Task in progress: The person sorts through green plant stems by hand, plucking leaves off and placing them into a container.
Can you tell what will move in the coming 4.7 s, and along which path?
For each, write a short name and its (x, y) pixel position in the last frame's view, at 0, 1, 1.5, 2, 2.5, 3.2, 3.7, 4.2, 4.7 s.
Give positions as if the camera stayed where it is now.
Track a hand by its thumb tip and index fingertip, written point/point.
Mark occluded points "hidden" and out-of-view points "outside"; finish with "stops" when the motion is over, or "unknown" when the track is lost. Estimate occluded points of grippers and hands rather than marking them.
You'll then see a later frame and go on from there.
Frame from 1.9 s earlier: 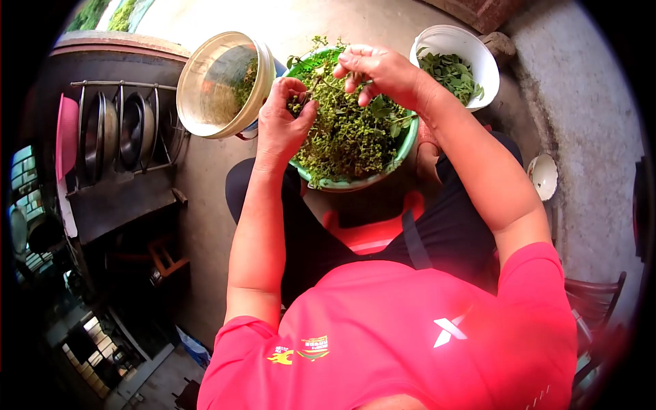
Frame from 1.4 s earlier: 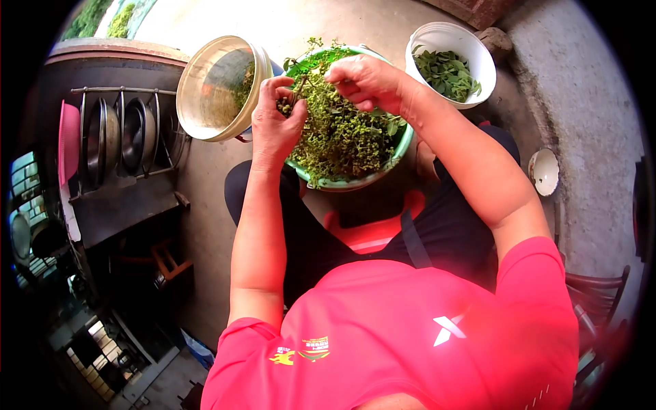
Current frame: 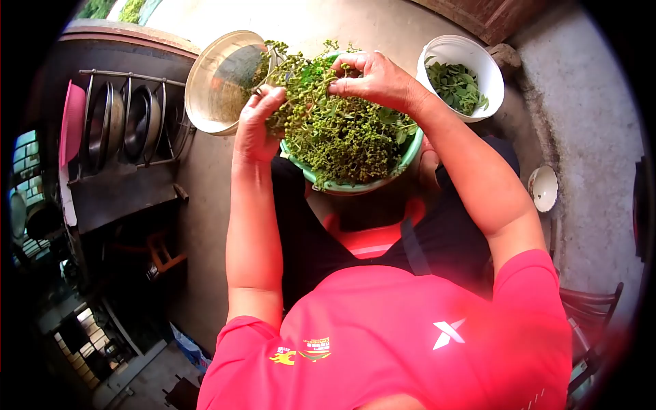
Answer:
green peppercorn sprig: (290, 90) (300, 83) (263, 76) hidden hidden hidden hidden hidden hidden
green peppercorn sprig: hidden hidden hidden hidden hidden (346, 133) (347, 133) (336, 119) (341, 116)
left hand: (281, 93)/(273, 95) (297, 98)/(303, 80) (256, 86)/(260, 75) (262, 87)/(260, 81) (305, 141)/(307, 131) (362, 164)/(371, 144) (341, 132)/(336, 121) (324, 109)/(319, 105) (354, 126)/(349, 105)
right hand: (333, 88)/(336, 82) (329, 77)/(328, 83) (401, 22)/(408, 32) (452, 32)/(461, 26) (384, 87)/(376, 85) (378, 92)/(375, 86) (381, 90)/(376, 82) (361, 134)/(366, 105) (353, 111)/(348, 99)

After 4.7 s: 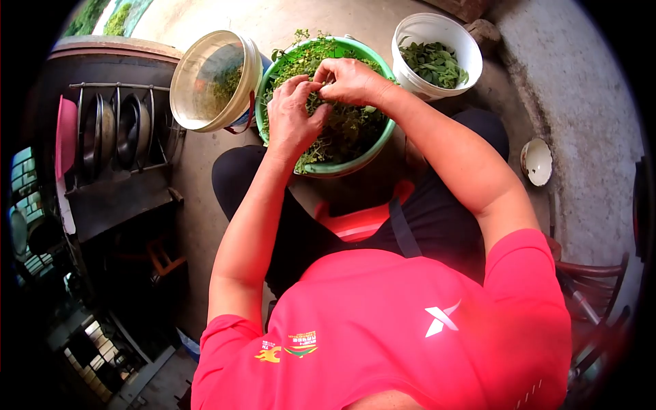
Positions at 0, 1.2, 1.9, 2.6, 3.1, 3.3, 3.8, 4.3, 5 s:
green peppercorn sprig: (312, 97) (247, 79) (286, 89) (293, 92) (290, 91) (268, 90) hidden hidden hidden
bunch of green peppercorn sprigs: hidden hidden hidden hidden hidden hidden hidden (313, 99) (274, 83)
small green leaf: hidden hidden hidden hidden (313, 35) (361, 8) hidden hidden hidden
left hand: (324, 105)/(317, 86) (228, 80)/(249, 66) (277, 78)/(282, 73) (288, 82)/(287, 79) (285, 84)/(282, 84) (251, 75)/(255, 75) (227, 79)/(220, 72) (326, 132)/(329, 123) (270, 81)/(264, 66)
right hand: (323, 91)/(318, 82) (338, 34)/(329, 39) (294, 73)/(297, 75) (302, 72)/(306, 73) (319, 40)/(324, 42) (362, 1)/(365, 5) (412, 27)/(421, 16) (366, 20)/(362, 24) (321, 86)/(313, 84)

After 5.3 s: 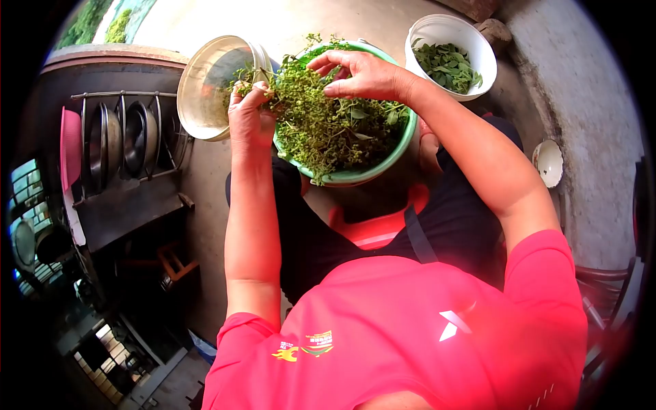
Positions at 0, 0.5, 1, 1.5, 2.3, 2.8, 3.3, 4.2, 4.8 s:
bunch of green peppercorn sprigs: (277, 90) (300, 85) (309, 94) (311, 104) (305, 78) (298, 75) (303, 77) (277, 75) (269, 78)
left hand: (265, 85)/(254, 77) (281, 89)/(275, 78) (288, 91)/(293, 77) (285, 91)/(289, 79) (272, 83)/(278, 76) (268, 84)/(273, 75) (279, 84)/(280, 77) (295, 82)/(282, 73) (284, 85)/(269, 76)
right hand: (326, 92)/(309, 67) (316, 95)/(309, 81) (334, 71)/(317, 63) (334, 34)/(325, 37) (329, 142)/(339, 117) (321, 99)/(334, 94) (321, 111)/(328, 104) (338, 81)/(334, 82) (336, 112)/(345, 102)

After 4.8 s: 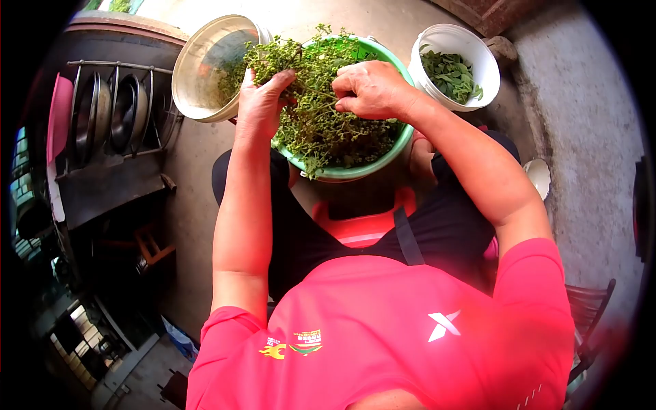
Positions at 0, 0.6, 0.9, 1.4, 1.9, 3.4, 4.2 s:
bunch of green peppercorn sprigs: (276, 61) (278, 61) (282, 59) (304, 56) (298, 65) hidden hidden
left hand: (291, 71)/(276, 60) (292, 70)/(276, 60) (297, 70)/(282, 58) (307, 73)/(293, 51) (293, 74)/(289, 65) (268, 61)/(265, 52) (296, 72)/(291, 73)
right hand: (340, 105)/(351, 96) (447, 45)/(454, 42) (334, 111)/(336, 98) (334, 62)/(336, 66) (345, 22)/(333, 25) (336, 66)/(342, 67) (346, 46)/(347, 52)

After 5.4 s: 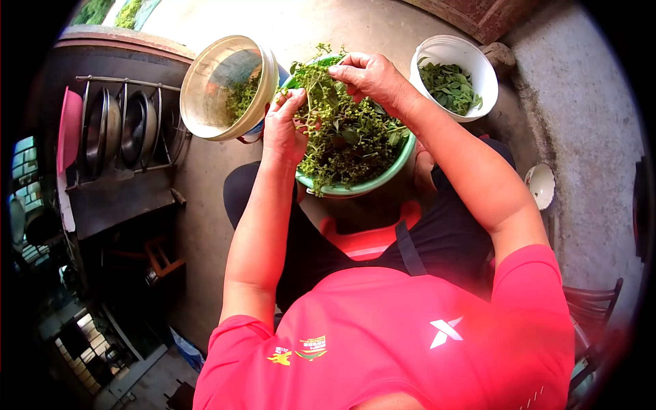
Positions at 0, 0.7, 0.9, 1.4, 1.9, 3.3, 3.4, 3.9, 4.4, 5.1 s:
green peppercorn sprig: (319, 93) (327, 102) (326, 103) (304, 99) (295, 93) hidden hidden hidden hidden hidden
green leafy twig: hidden hidden (357, 88) (375, 79) (448, 65) hidden hidden hidden hidden hidden
left hand: (300, 92)/(297, 92) (318, 102)/(318, 89) (313, 102)/(309, 92) (282, 99)/(281, 93) (280, 93)/(291, 85) (322, 168)/(303, 135) (311, 159)/(301, 138) (296, 156)/(295, 148) (288, 149)/(289, 141) (289, 150)/(287, 143)
right hand: (329, 70)/(336, 78) (342, 80)/(341, 80) (350, 86)/(348, 85) (378, 51)/(376, 54) (453, 50)/(457, 47) (372, 79)/(371, 73) (371, 81)/(369, 76) (368, 83)/(365, 77) (338, 153)/(332, 143) (346, 156)/(336, 143)

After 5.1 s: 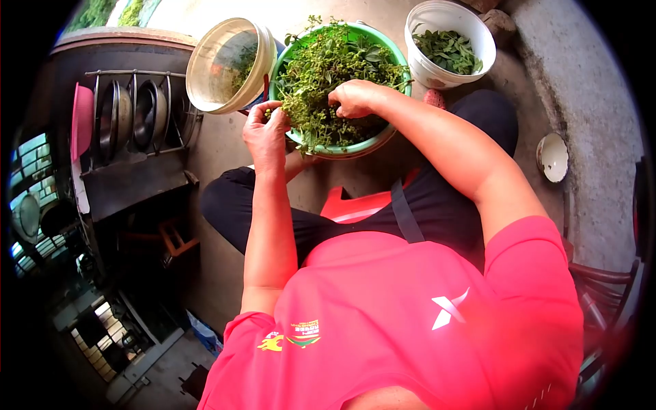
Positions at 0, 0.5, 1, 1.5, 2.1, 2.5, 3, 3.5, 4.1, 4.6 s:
green peppercorn sprig: (299, 108) (297, 102) (294, 102) (299, 97) (296, 105) (299, 107) (303, 103) (300, 98) (284, 102) (290, 104)
left hand: (281, 109)/(279, 103) (277, 106)/(274, 101) (275, 110)/(272, 102) (285, 104)/(282, 95) (275, 103)/(275, 96) (277, 105)/(276, 97) (282, 104)/(281, 96) (279, 97)/(278, 88) (257, 100)/(257, 93) (264, 106)/(263, 100)
right hand: (340, 115)/(332, 105) (345, 109)/(339, 110) (313, 100)/(315, 102) (315, 89)/(315, 84) (303, 104)/(304, 103) (312, 96)/(301, 91) (315, 91)/(300, 93) (314, 89)/(299, 90) (305, 103)/(299, 102) (310, 101)/(308, 99)

